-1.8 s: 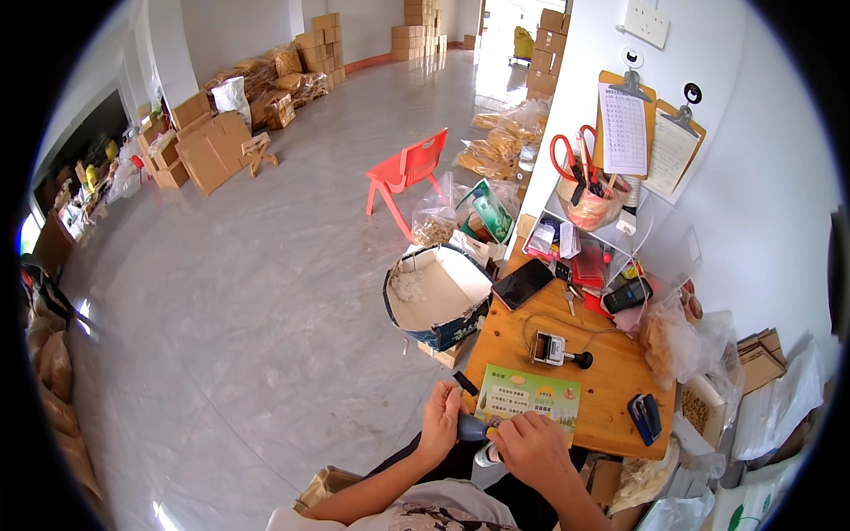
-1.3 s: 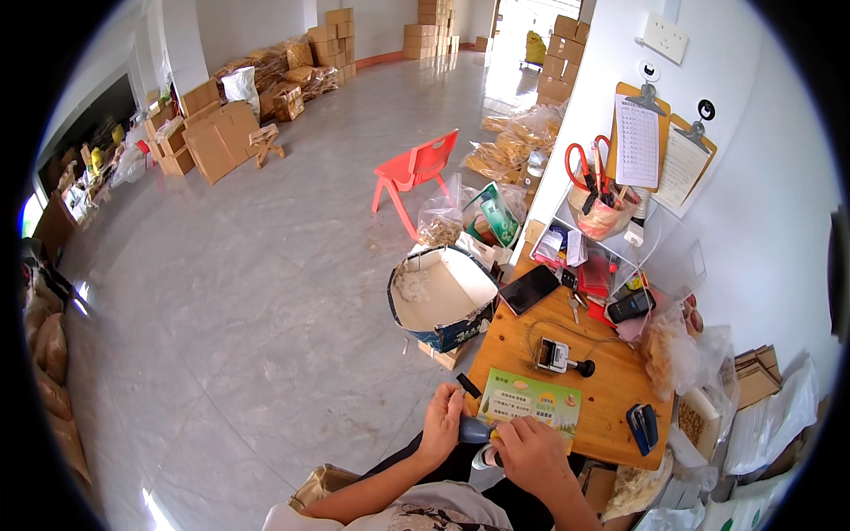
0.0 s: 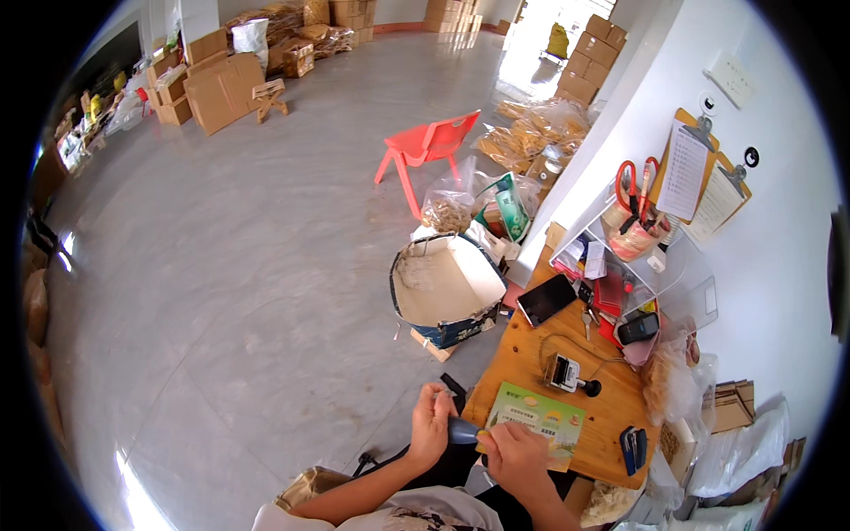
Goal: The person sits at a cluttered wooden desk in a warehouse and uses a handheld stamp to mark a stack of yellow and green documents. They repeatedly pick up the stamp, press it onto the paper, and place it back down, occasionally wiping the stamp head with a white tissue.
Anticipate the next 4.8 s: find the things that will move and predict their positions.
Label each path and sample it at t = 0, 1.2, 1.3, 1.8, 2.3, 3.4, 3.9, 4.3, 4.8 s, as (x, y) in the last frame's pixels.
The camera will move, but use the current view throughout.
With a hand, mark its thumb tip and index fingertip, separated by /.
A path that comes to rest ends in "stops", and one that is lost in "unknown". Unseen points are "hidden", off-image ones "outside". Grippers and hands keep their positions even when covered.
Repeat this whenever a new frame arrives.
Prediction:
dark ink bottle with yellow cap: (462, 431) (695, 384) (711, 367) (697, 350) hidden hidden hidden hidden hidden
small black ink pad insert: (453, 385) (419, 369) (418, 366) (374, 367) (381, 370) (478, 284) (506, 253) stops
left hand: (444, 393)/(448, 393) (408, 371)/(415, 378) (407, 369)/(413, 374) (371, 373)/(375, 376) (373, 375)/(377, 376) (472, 290)/(477, 293) (505, 254)/(505, 260) stops
right hand: (480, 439)/(493, 440) (710, 390)/(706, 394) (725, 369)/(721, 375) (711, 345)/(709, 353) (713, 362)/(716, 359) (582, 441)/(586, 432) (566, 517)/(580, 513) (550, 517)/(563, 516) (545, 517)/(559, 518)

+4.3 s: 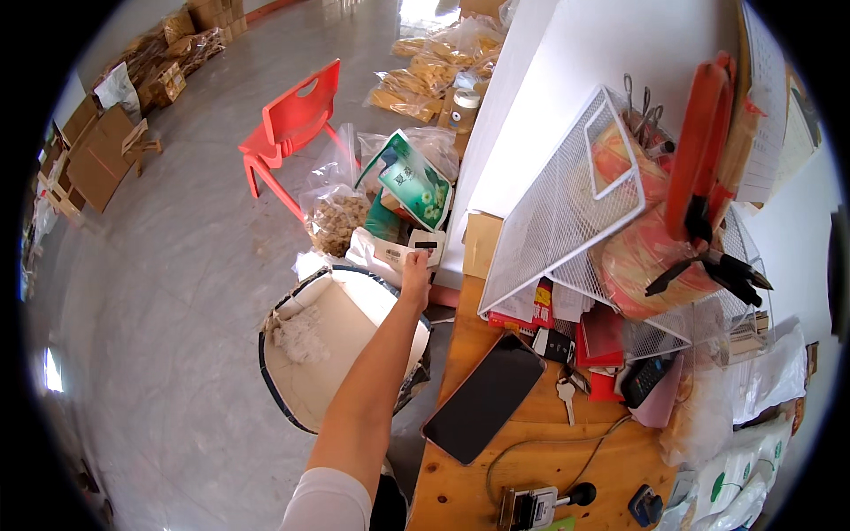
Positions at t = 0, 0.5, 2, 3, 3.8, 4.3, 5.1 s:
small black ink pad insert: (426, 246) (425, 246) (336, 244) outside outside outside outside
white tissue: hidden hidden (374, 255) outside (591, 505) (598, 526) outside
left hand: (425, 250)/(427, 253) (423, 248)/(429, 250) (325, 256)/(338, 257) outside outside outside outside
right hand: outside outside outside outside (582, 501)/(585, 496) (592, 520)/(594, 517) outside

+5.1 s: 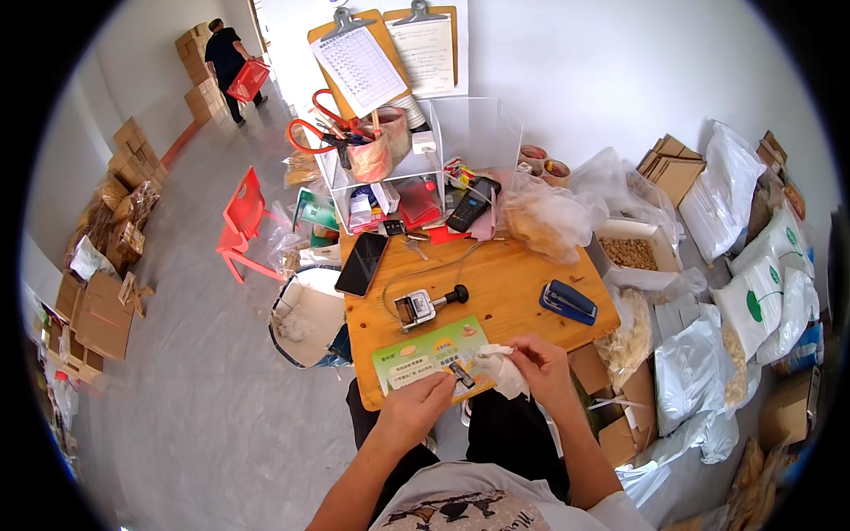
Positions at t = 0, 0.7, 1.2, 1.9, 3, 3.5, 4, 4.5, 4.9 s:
small black ink pad insert: (461, 374) hidden hidden (493, 383) (488, 382) (492, 386) (501, 398) (495, 386) (490, 382)
white tissue: (505, 370) (482, 382) (485, 385) (510, 367) (502, 380) (501, 375) (507, 362) (529, 377) (522, 359)
left hand: (447, 393)/(451, 382) (464, 408)/(472, 393) (463, 408)/(472, 395) (474, 398)/(479, 386) (480, 396)/(481, 385) (481, 397)/(482, 387) (485, 408)/(488, 398) (480, 399)/(483, 389) (474, 395)/(476, 386)
right hand: (512, 351)/(507, 348) (495, 391)/(479, 377) (504, 391)/(487, 382) (533, 377)/(517, 360) (518, 400)/(508, 386) (515, 398)/(509, 383) (518, 381)/(511, 368) (536, 359)/(530, 346) (536, 357)/(533, 334)

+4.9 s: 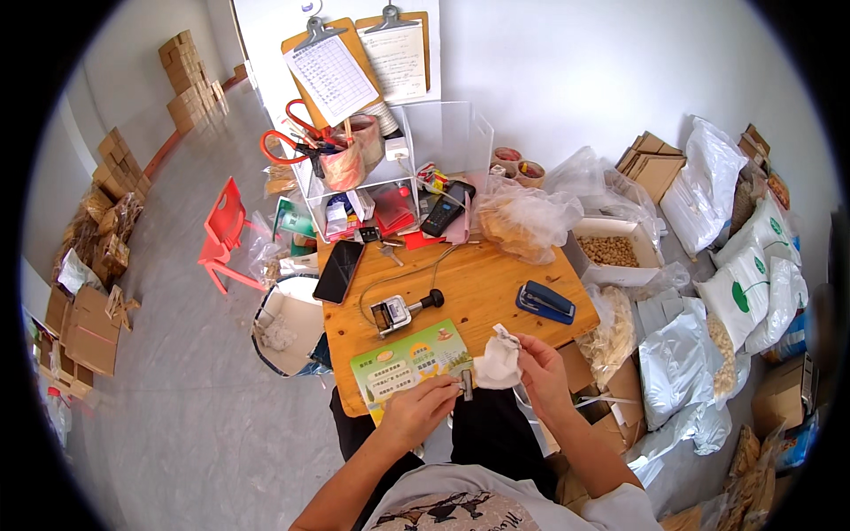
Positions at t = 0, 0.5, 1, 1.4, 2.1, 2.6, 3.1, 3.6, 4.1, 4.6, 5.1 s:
small black ink pad insert: (466, 385) (465, 381) (465, 386) (465, 388) (459, 387) (462, 386) (469, 389) (479, 395) (477, 399) (473, 395) (466, 392)
white tissue: (498, 361) (495, 353) (461, 366) (471, 378) (465, 374) (469, 370) (474, 365) (485, 360) (477, 368) stops
left hand: (451, 399)/(452, 389) (453, 396)/(453, 385) (454, 397)/(455, 386) (455, 396)/(454, 385) (453, 396)/(453, 384) (455, 392)/(453, 382) (457, 399)/(456, 390) (465, 411)/(467, 401) (461, 411)/(464, 401) (459, 402)/(460, 393) (454, 398)/(456, 385)
right hand: (513, 358)/(509, 336) (506, 365)/(514, 330) (478, 386)/(472, 369) (487, 394)/(481, 379) (478, 401)/(471, 385) (485, 398)/(476, 384) (487, 387)/(480, 374) (501, 383)/(487, 369) (497, 390)/(486, 375) (499, 391)/(487, 379) (493, 394)/(482, 373)

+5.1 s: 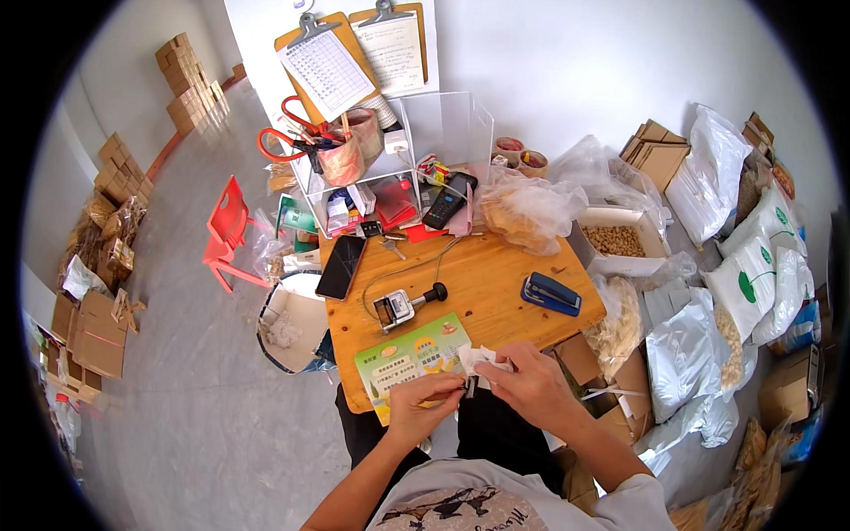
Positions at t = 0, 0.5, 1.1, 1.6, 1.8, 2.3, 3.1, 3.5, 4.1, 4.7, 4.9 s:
small black ink pad insert: (470, 388) (468, 388) (458, 382) (454, 369) (455, 369) (443, 376) (445, 365) (438, 360) (440, 344) (448, 329) (475, 323)
white tissue: (479, 362) (475, 364) (485, 357) (487, 353) (490, 346) (500, 311) (509, 293) stops
left hand: (457, 394)/(460, 380) (455, 395)/(458, 380) (448, 392)/(452, 380) (439, 380)/(448, 374) (437, 379)/(448, 375) (429, 387)/(437, 383) (441, 377)/(442, 375) (437, 372)/(437, 370) (437, 360)/(440, 355) (441, 355)/(441, 342) (399, 344)/(368, 309)
right hand: (497, 389)/(485, 368) (494, 392)/(482, 374) (499, 381)/(488, 363) (502, 364)/(497, 346) (506, 357)/(501, 339) (512, 318)/(509, 300) (451, 390)/(450, 376) (447, 381)/(447, 368) (447, 364)/(448, 354) (460, 347)/(462, 330) (480, 338)/(485, 329)

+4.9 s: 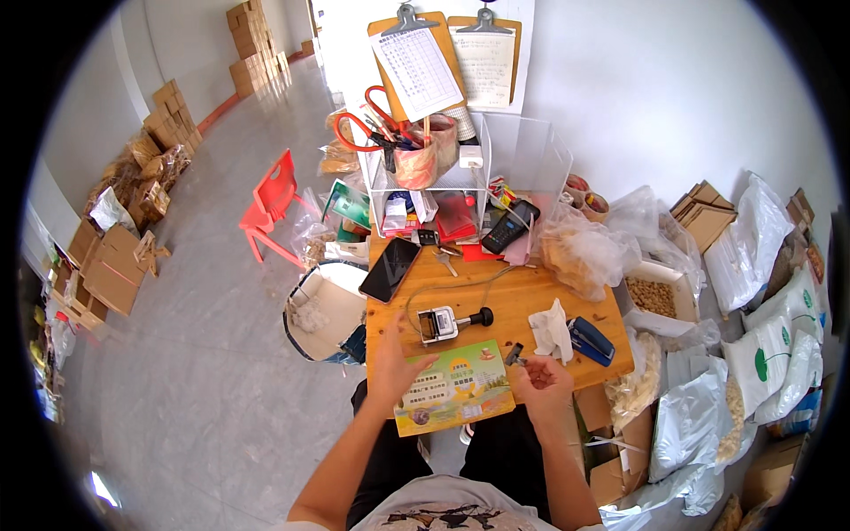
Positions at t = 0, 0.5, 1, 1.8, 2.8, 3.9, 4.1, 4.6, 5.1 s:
small black ink pad insert: (514, 354) (520, 372) (520, 372) (477, 351) (443, 327) (437, 328) (436, 328) hidden hidden
left hand: (433, 358)/(410, 318) (429, 351)/(418, 300) (439, 332)/(434, 285) (426, 306)/(436, 285) (433, 309)/(445, 296) (431, 309)/(443, 296) (430, 309)/(443, 296) (431, 309)/(445, 295) (430, 314)/(436, 289)
right hand: (516, 369)/(523, 362) (525, 383)/(529, 381) (525, 386)/(529, 382) (485, 362)/(485, 359) (455, 333)/(453, 339) (448, 328)/(448, 332) (447, 328)/(449, 333) (447, 328)/(444, 334) (498, 343)/(503, 331)

